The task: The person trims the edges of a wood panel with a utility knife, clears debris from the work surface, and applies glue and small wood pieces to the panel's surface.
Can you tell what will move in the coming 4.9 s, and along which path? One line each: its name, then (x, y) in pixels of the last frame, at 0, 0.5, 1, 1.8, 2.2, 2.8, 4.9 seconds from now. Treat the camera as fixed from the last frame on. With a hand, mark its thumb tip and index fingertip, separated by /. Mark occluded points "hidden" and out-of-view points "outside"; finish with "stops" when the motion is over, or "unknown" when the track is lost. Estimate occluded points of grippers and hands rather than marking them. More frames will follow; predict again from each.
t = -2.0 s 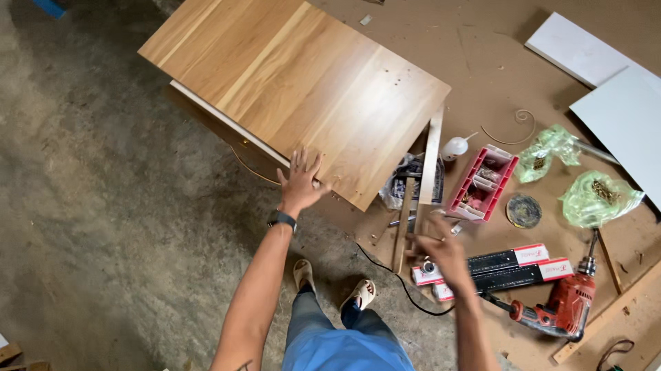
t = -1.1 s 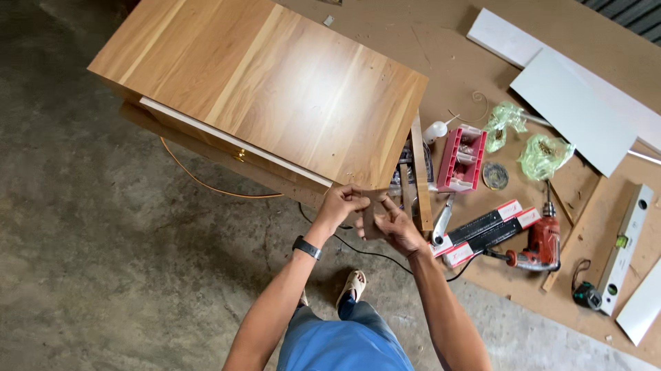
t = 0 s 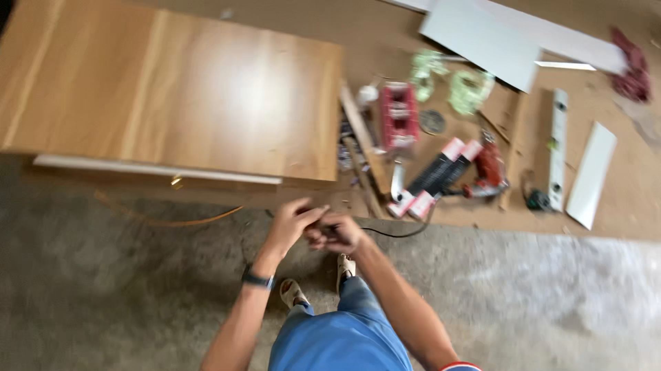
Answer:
utility knife: (398, 179) (398, 179) (398, 179) (389, 187) (401, 165) (416, 163) (416, 163)
sandpaper scrap with round cutout: (325, 227) (266, 214) (346, 181) (343, 200) (402, 169) (441, 168) (290, 25)
left hand: (323, 213)/(321, 209) (264, 216)/(264, 223) (340, 185)/(337, 183) (346, 210)/(332, 207) (409, 170)/(405, 164) (449, 173)/(450, 164) (222, 11)/(209, 3)
right hand: (317, 222)/(311, 221) (439, 228)/(437, 221) (525, 204)/(538, 195) (377, 190)/(380, 181) (409, 164)/(404, 154) (464, 163)/(469, 175) unknown

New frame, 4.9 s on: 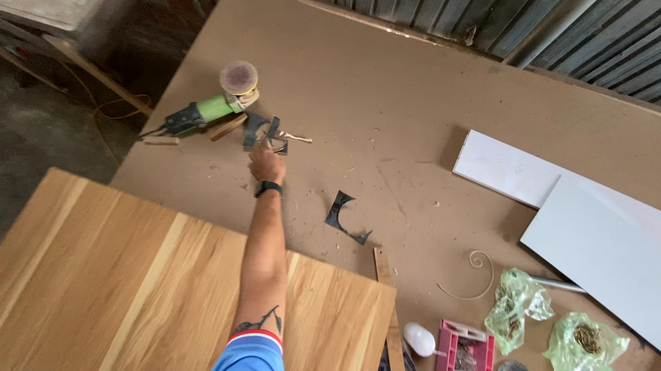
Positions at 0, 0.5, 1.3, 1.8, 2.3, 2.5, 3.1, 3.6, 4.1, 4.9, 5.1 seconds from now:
small folded sandpaper strip: (266, 140) (271, 135) outside outside (336, 317) (335, 275) (329, 274) (331, 274) (331, 272) (312, 319) (315, 331)
left hand: (276, 155)/(265, 143) (263, 140)/(263, 139) outside outside (88, 359)/(43, 367) (55, 360)/(20, 368) (49, 362)/outside (52, 355)/(18, 363) (51, 357)/(17, 366) outside (196, 361)/(188, 344)

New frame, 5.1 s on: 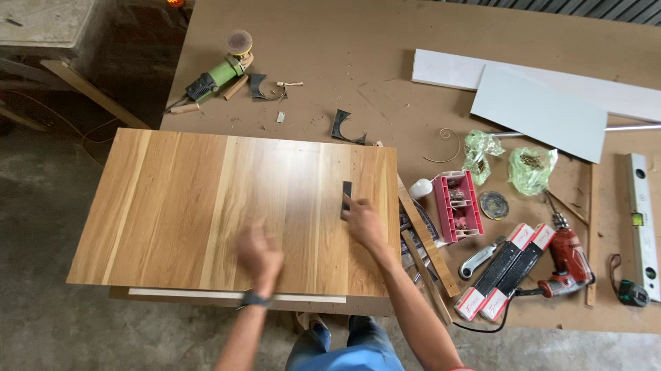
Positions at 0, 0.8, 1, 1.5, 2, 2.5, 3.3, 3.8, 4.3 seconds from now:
small folded sandpaper strip: (346, 199) (339, 194) (319, 191) (278, 179) (279, 176) (278, 174) (331, 156) (311, 157) (313, 156)
white glue bottle: (420, 189) (421, 184) (401, 181) (369, 191) (367, 191) (368, 191) (354, 231) (362, 196) (363, 194)
left hand: (270, 233)/(262, 221) (334, 204)/(333, 193) (313, 198)/(310, 195) (272, 186)/(275, 180) (272, 184)/(276, 177) (274, 185)/(274, 173) (328, 167)/(327, 152) (314, 166)/(306, 148) (315, 164)/(307, 147)
right hand: (347, 212)/(342, 195) (407, 186)/(429, 175) (391, 188)/(405, 173) (368, 189)/(369, 188) (363, 188)/(368, 189) (364, 187)/(368, 189) (338, 238)/(363, 220) (356, 191)/(364, 187) (355, 189)/(363, 186)

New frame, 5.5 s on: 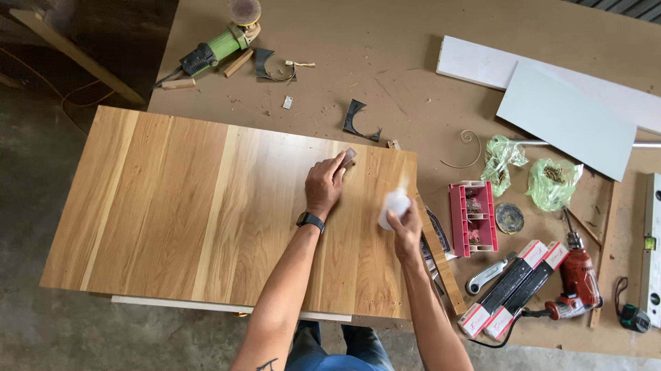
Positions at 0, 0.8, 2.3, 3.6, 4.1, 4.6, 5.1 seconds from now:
small folded sandpaper strip: (346, 159) (327, 186) (359, 167) (359, 175) (358, 170) (363, 164) (360, 169)
white glue bottle: (395, 208) (435, 183) stops
left hand: (343, 170)/(344, 152) (329, 193)/(320, 176) (247, 200)/(230, 180) (247, 200)/(229, 179) (245, 199)/(229, 179) (246, 199)/(229, 179) (238, 221)/(218, 204)
right hand: (389, 210)/(403, 194) (424, 187)/(447, 180) (363, 178)/(355, 166) (363, 188)/(352, 167) (363, 179)/(351, 164) (368, 173)/(353, 163) (369, 178)/(353, 169)

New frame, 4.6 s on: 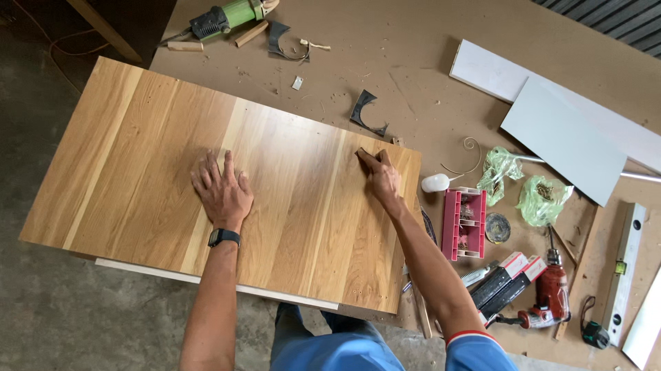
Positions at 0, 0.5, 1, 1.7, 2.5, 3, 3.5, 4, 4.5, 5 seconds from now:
small folded sandpaper strip: (365, 158) (361, 162) (364, 163) (363, 159) (378, 172) (376, 171) (375, 166) (375, 165) (373, 179) (372, 168)
left hand: (243, 178)/(228, 156) (232, 200)/(213, 179) (225, 217)/(199, 198) (229, 226)/(203, 202) (225, 226)/(201, 203) (225, 226)/(201, 204) (181, 230)/(147, 232) (187, 231)/(150, 230) stops
right hand: (369, 167)/(355, 156) (369, 173)/(353, 162) (369, 173)/(354, 159) (361, 168)/(351, 155) (385, 183)/(374, 168) (381, 182)/(368, 165) (378, 178)/(371, 157) (377, 182)/(369, 161) (379, 190)/(372, 167) (375, 181)/(369, 161)

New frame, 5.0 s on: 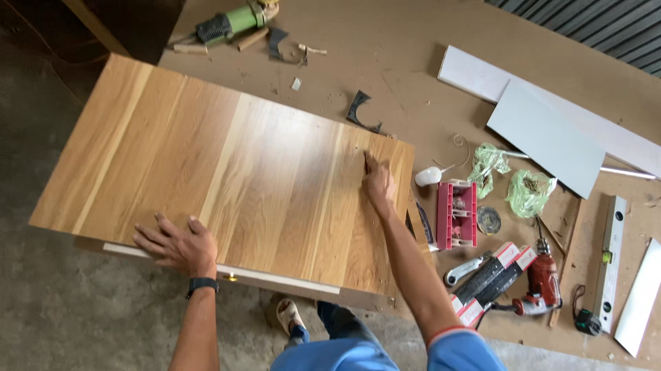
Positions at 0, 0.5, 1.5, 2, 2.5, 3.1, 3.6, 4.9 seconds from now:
small folded sandpaper strip: (368, 161) (372, 162) (402, 173) (381, 167) (376, 166) (378, 164) stops
left hand: (189, 219)/(157, 215) (191, 219)/(157, 214) (186, 215)/(155, 214) (187, 218)/(155, 213) (188, 212)/(159, 215) (169, 201)/(138, 209) stops
right hand: (372, 172)/(365, 154) (372, 173)/(367, 154) (408, 174)/(395, 165) (377, 171)/(380, 157) (373, 166)/(371, 156) stops

